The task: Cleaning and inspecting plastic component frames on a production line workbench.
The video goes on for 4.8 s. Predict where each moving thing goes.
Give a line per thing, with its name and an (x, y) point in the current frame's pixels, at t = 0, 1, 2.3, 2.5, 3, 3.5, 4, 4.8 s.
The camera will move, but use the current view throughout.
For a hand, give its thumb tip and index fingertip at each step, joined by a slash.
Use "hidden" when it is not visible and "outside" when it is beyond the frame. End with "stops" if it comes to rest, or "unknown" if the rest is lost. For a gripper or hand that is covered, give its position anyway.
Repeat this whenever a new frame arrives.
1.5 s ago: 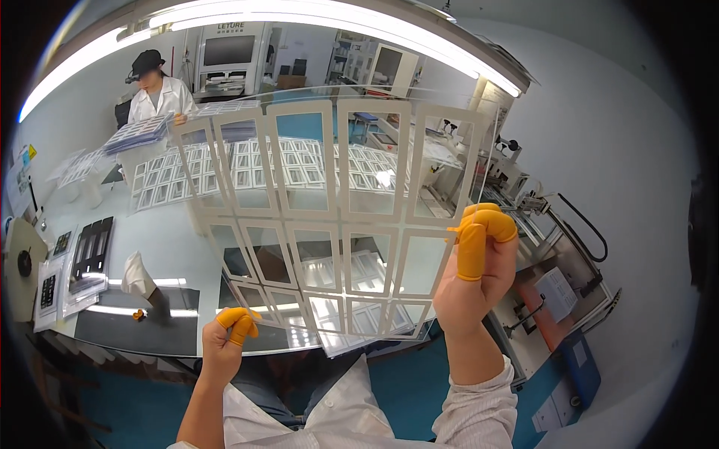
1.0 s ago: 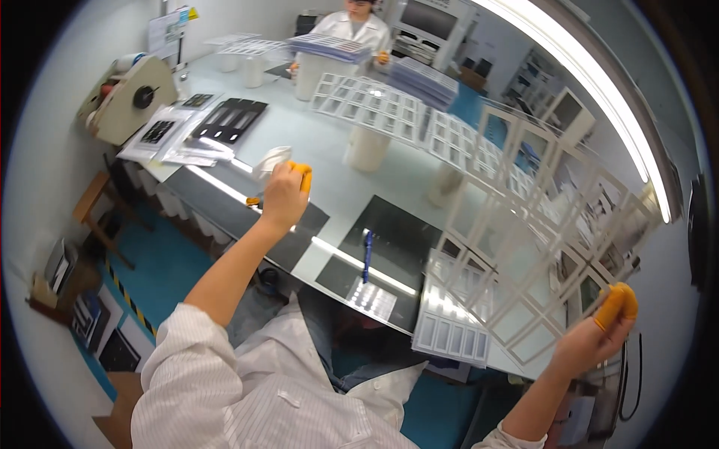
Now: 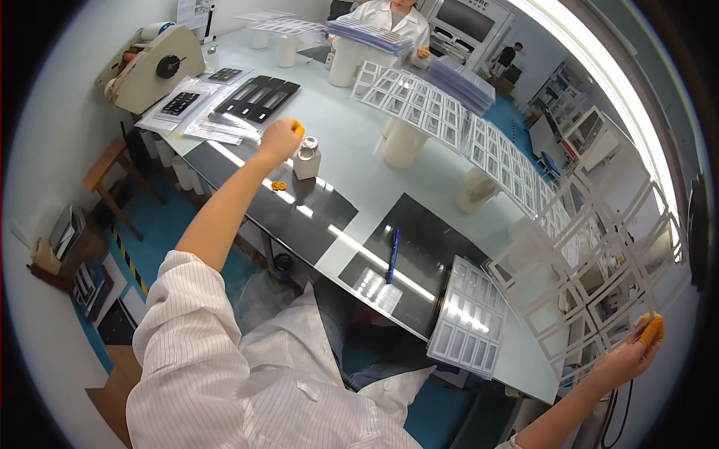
clear plastic sheet with white frames: (584, 275) (618, 259) (655, 255) (652, 253) (635, 245) (603, 227) (566, 238) (557, 238)
white wiping cloth: (341, 178) (488, 291) (531, 303) (529, 309) (543, 319) (462, 266) (531, 269) (530, 270)
left hand: (300, 130)/(299, 129) (527, 269)/(536, 265) (550, 327)/(555, 297) (537, 346)/(555, 319) (539, 343)/(556, 328) (526, 283)/(518, 283) (557, 251)/(550, 261) (546, 257)/(549, 257)
right hand: (649, 329)/(655, 319) (675, 326)/(670, 317) unknown

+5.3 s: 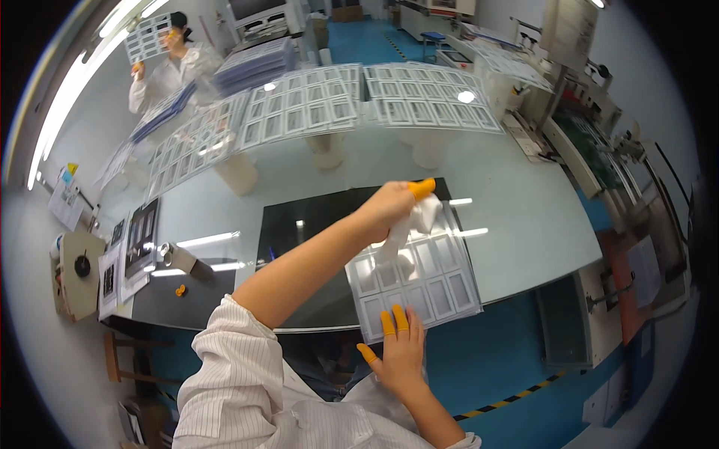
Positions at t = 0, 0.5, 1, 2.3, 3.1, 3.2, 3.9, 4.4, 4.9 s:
white wiping cloth: (413, 222) (162, 237) hidden (168, 244) (180, 247) (181, 252) (188, 266) stops
left hand: (429, 187)/(432, 201) (165, 236)/(159, 232) (173, 245)/(171, 238) (158, 250)/(158, 248) (183, 255)/(173, 236) (184, 261)/(178, 239) (264, 297)/(271, 285) (355, 331)/(345, 302) (329, 311)/(326, 290)
right hand: (371, 345)/(389, 319) (375, 343)/(382, 320) (362, 343)/(373, 312) (371, 345)/(386, 320) (366, 344)/(383, 320) (364, 345)/(383, 320) (453, 315)/(481, 307) (458, 321)/(481, 322) (464, 334)/(464, 333)

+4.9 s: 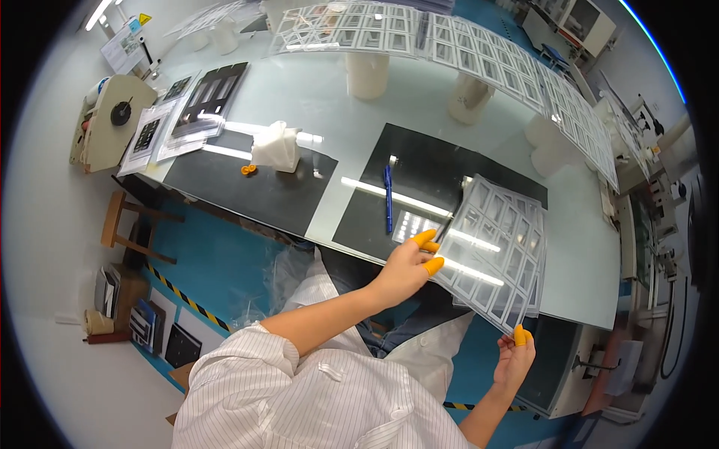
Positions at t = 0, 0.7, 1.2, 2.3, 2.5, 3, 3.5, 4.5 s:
clear plastic sheet with white frames: (490, 254) (483, 286) (404, 292) (404, 285) (390, 284) (399, 274) (377, 295) (469, 245)
clear plastic sheet with white frames: hidden hidden hidden hidden (433, 269) (487, 295) stops
transparent protective film: hidden hidden hidden (421, 284) (412, 291) (421, 317) (362, 358) (282, 302)
left hand: (441, 261)/(436, 237) (393, 287)/(404, 265) (484, 273)/(499, 250) (394, 301)/(399, 296) (393, 302)/(395, 300) (413, 306)/(401, 305) (330, 356)/(317, 355) (257, 349)/(258, 346)
right hand: (520, 331)/(518, 329) (532, 316)/(527, 302) (467, 316)/(460, 299) (450, 308)/(442, 295) (479, 295)/(466, 287) (467, 301)/(468, 289) (457, 286)/(450, 282) (572, 253)/(557, 248)

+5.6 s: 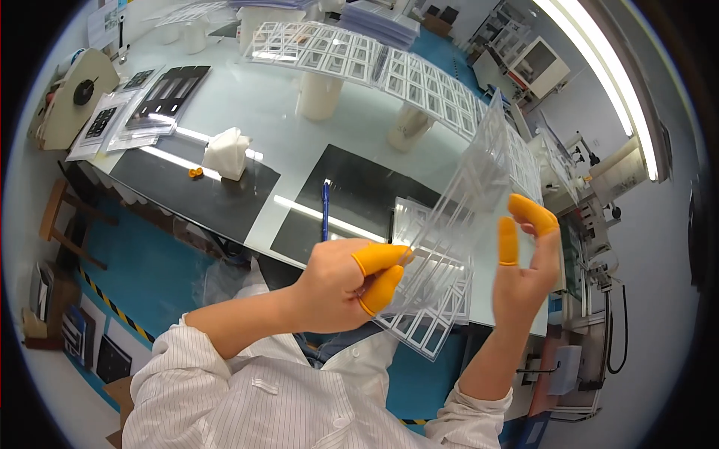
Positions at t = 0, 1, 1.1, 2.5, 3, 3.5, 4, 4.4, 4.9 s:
clear plastic sheet with white frames: (455, 213) (460, 283) (462, 285) (574, 82) (564, 61) (586, 75) (566, 100) (560, 134) (558, 203)
left hand: (395, 276)/(400, 255) (475, 207)/(502, 206) (473, 209)/(498, 211) (196, 298)/(186, 310) (200, 330)/(192, 338) (220, 360)/(212, 362) (206, 326)/(203, 319) (270, 303)/(283, 270) (319, 291)/(315, 283)
right hand: (509, 220)/(522, 205) (496, 291)/(511, 295) (495, 291)/(511, 295) unknown

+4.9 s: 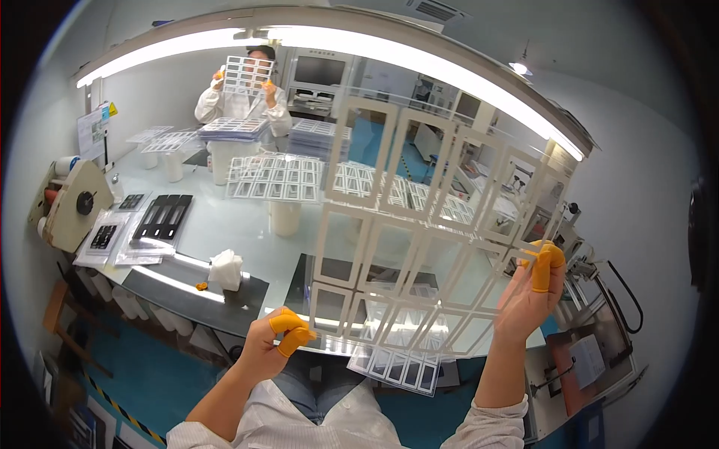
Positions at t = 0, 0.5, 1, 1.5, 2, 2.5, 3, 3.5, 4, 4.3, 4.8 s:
clear plastic sheet with white frames: (427, 236) (410, 246) (420, 207) (299, 176) (276, 173) (275, 178) stops
clear plastic sheet with white frames: (399, 354) (399, 354) (399, 354) (399, 354) (399, 354) (397, 338) (397, 342) (364, 328) (346, 338) (346, 338) (336, 337)
left hand: (309, 337)/(305, 333) (313, 323)/(315, 326) (363, 315)/(351, 306) (303, 256)/(308, 259) (264, 180)/(266, 192) (263, 197)/(264, 210) (262, 194)/(264, 210) (287, 228)/(287, 241) (367, 298)/(374, 287) (369, 288)/(373, 280) (332, 359)/(326, 354)
right hand: (547, 261)/(546, 247) (537, 279)/(539, 262) (499, 219)/(506, 213) (368, 251)/(375, 242) (415, 379)/(419, 374) (427, 372)/(434, 365) (437, 373)/(444, 371) (410, 355)/(399, 355) (382, 372)/(376, 373) (381, 373)/(376, 375) (378, 360)/(372, 358)

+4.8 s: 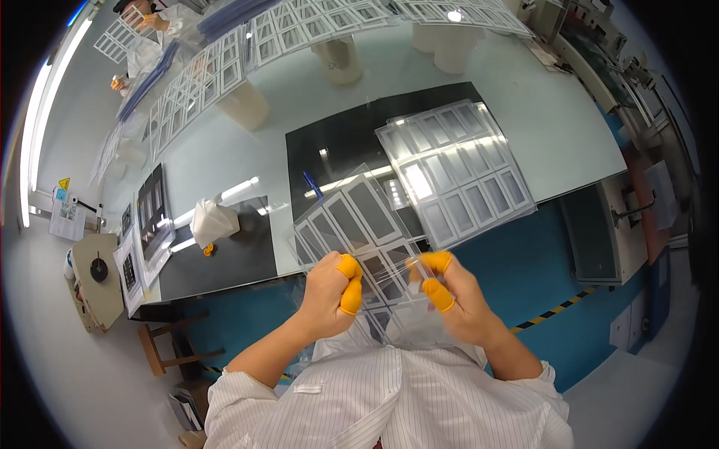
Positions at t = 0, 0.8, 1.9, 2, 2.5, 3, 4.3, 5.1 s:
clear plastic sheet with white frames: (362, 247) (370, 195) (421, 171) (420, 171) (412, 128) (422, 97) (376, 96) hidden
transparent protective film: (384, 269) (316, 308) hidden hidden hidden hidden hidden hidden
left hand: (365, 287)/(354, 284) (316, 343)/(306, 346) (284, 267)/(292, 267) (268, 266)/(286, 258) (339, 266)/(322, 248) (423, 274)/(413, 259) (356, 273)/(347, 286) (302, 342)/(303, 349)
right hand: (428, 277)/(419, 271) (460, 153)/(450, 153) (530, 139)/(512, 137) (528, 139)/(511, 139) (506, 100)/(511, 74) (409, 100)/(441, 108) outside unknown

